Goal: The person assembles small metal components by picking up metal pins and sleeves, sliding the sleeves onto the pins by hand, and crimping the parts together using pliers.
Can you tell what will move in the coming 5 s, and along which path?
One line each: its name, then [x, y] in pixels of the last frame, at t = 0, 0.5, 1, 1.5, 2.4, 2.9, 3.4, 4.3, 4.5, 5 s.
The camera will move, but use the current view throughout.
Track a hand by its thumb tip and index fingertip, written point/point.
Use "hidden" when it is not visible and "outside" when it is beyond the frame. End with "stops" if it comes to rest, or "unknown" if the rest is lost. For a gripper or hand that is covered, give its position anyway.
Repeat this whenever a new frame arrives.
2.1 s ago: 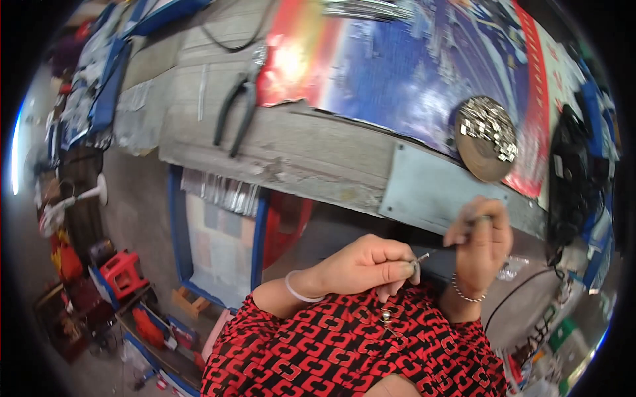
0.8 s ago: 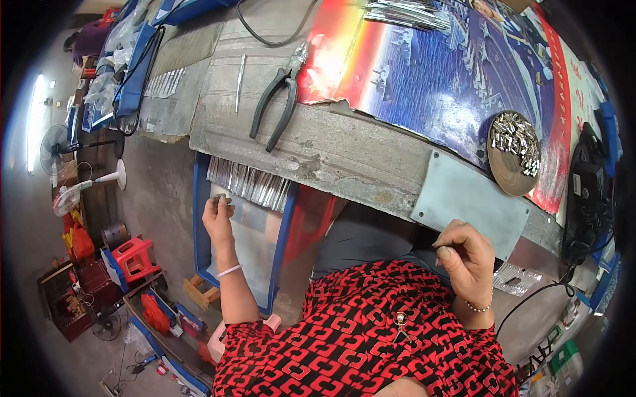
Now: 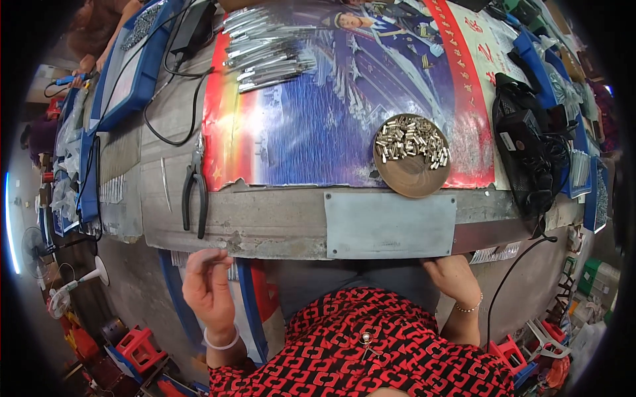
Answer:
black power cable: [183, 143] [183, 143] [183, 143] [161, 126] [170, 146] stops
left hand: [217, 263]/[214, 253] [232, 216]/[226, 194] [194, 113]/[188, 93] [162, 135]/[159, 126] [191, 188]/[171, 169] [202, 181]/[177, 161] [339, 168]/[354, 153] [256, 100]/[257, 88] [253, 98]/[254, 87] [263, 96]/[264, 87]
right hand: [426, 265]/[430, 255] [424, 223]/[426, 216] [443, 240]/[443, 235] [388, 297]/[390, 282] [362, 315]/[358, 298] [373, 315]/[370, 304] [376, 271]/[380, 264] stops

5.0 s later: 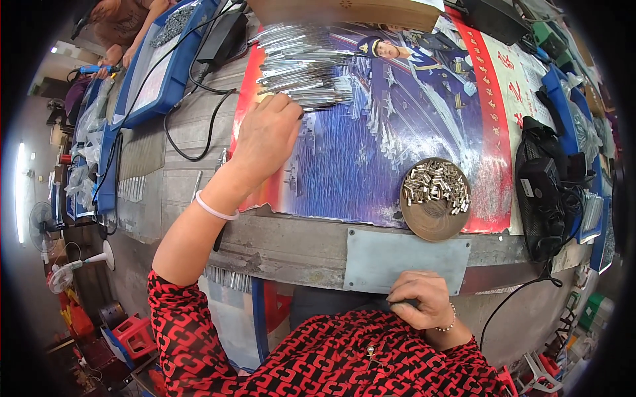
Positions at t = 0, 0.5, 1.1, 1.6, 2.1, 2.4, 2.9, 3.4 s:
silver metal rod with pin tip: hidden [313, 110] [312, 121] [321, 137] [321, 137] [321, 137] [316, 123] [310, 140]
left hand: [297, 122]/[298, 112] [297, 122]/[295, 113] [291, 124]/[291, 114] [350, 196]/[365, 185] outside [298, 182]/[309, 163] [295, 132]/[304, 123] [296, 157]/[309, 133]

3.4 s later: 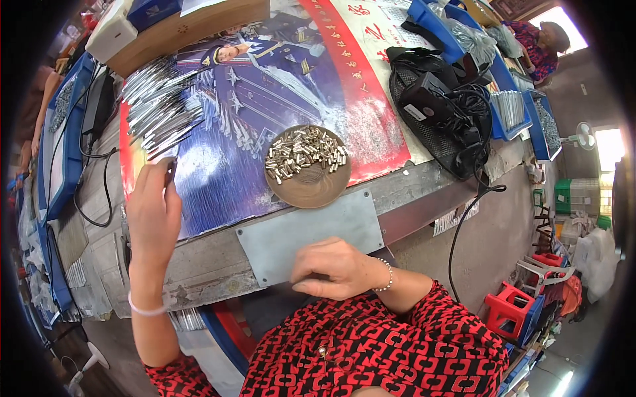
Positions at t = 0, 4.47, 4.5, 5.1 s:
silver metal rod with pin tip: [171, 167] [283, 285] stops
left hand: [167, 187]/[168, 162] [284, 293]/[292, 281] stops
right hand: [300, 289]/[304, 280] [344, 174]/[344, 163] [342, 168]/[342, 158] [325, 169]/[330, 161]

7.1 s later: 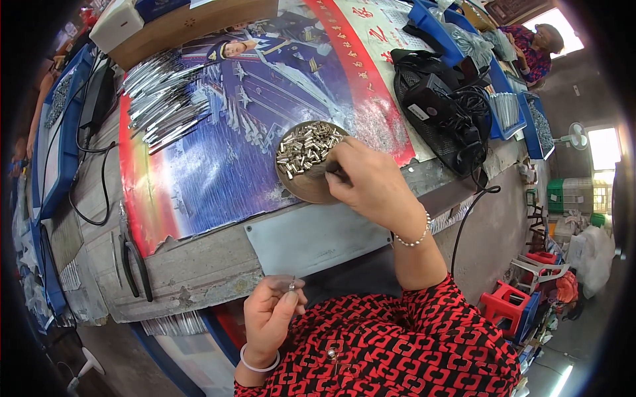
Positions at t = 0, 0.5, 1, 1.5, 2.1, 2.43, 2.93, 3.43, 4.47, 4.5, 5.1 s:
silver metal rod with pin tip: [291, 287] [311, 278] [302, 283] [312, 292] hidden hidden hidden hidden [315, 277] stops
small metal sleeve: [329, 171] [329, 209] [309, 243] [340, 223] [329, 235] [331, 239] [330, 241] [328, 247] [323, 260] [323, 261] [320, 265]
left hand: [292, 293]/[297, 283] [307, 288]/[317, 275] [302, 292]/[312, 283] [311, 298]/[318, 290] outside outside [394, 396]/outside [400, 391]/[387, 393] [312, 285]/[315, 274] [312, 285]/[314, 274] [312, 287]/[316, 279]
right hand: [336, 174]/[342, 163] [335, 213]/[335, 204] [318, 249]/[311, 236] [341, 225]/[335, 224] [335, 233]/[334, 234] stops

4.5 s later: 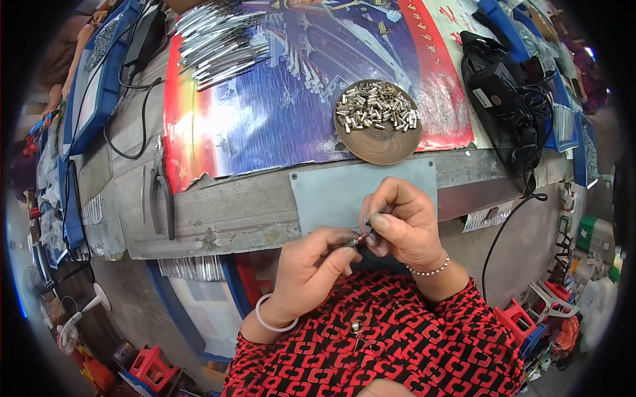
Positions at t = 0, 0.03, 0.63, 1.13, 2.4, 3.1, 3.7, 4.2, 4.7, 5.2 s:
silver metal rod with pin tip: [354, 242] [354, 243] [353, 244] [345, 253] [341, 243] [344, 242] [363, 242] [371, 243] [370, 244] [373, 248]
small metal sleeve: [369, 224] [369, 225] [364, 229] [355, 242] hidden hidden hidden hidden hidden hidden
small metal sleeve: hidden hidden hidden hidden hidden [378, 148] [393, 189] [394, 210] [390, 223] [378, 244]
left hand: [349, 250]/[354, 239] [349, 250]/[354, 239] [348, 253]/[354, 245] [341, 260]/[349, 252] [334, 251]/[347, 243] [339, 248]/[351, 242] [358, 248]/[371, 242] [363, 249]/[376, 247] [363, 250]/[376, 249] [368, 252]/[379, 251]
right hand: [377, 219]/[374, 216] [376, 219]/[374, 217] [370, 221]/[368, 221] [364, 241]/[368, 232] [388, 134]/[394, 129] [389, 157]/[398, 148] [401, 193]/[400, 175] [403, 208]/[392, 203] [401, 223]/[387, 217] [390, 246]/[382, 240]

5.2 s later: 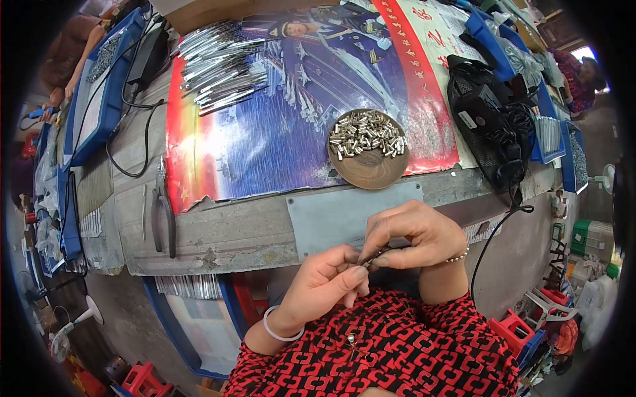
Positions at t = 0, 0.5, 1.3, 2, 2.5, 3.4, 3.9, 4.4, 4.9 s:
silver metal rod with pin tip: [365, 265] [357, 270] [362, 273] [367, 294] [348, 264] [370, 298] [360, 289] [342, 263] [348, 262]
small metal sleeve: [370, 261] [362, 265] [366, 269] [371, 290] [372, 292] [374, 294] hidden hidden hidden
left hand: [361, 269]/[371, 268] [352, 269]/[362, 270] [360, 275]/[367, 278] [358, 297]/[373, 298] [357, 269]/[355, 264] [363, 302]/[376, 300] [356, 286]/[356, 280] [344, 264]/[340, 262] [359, 273]/[355, 269]
right hand: [380, 263]/[373, 258] [363, 265]/[362, 260] [367, 274]/[369, 264] [377, 297]/[369, 287] [357, 268]/[360, 261] [380, 299]/[375, 286] [363, 283]/[365, 274] [352, 263]/[360, 256] [355, 264]/[365, 258]

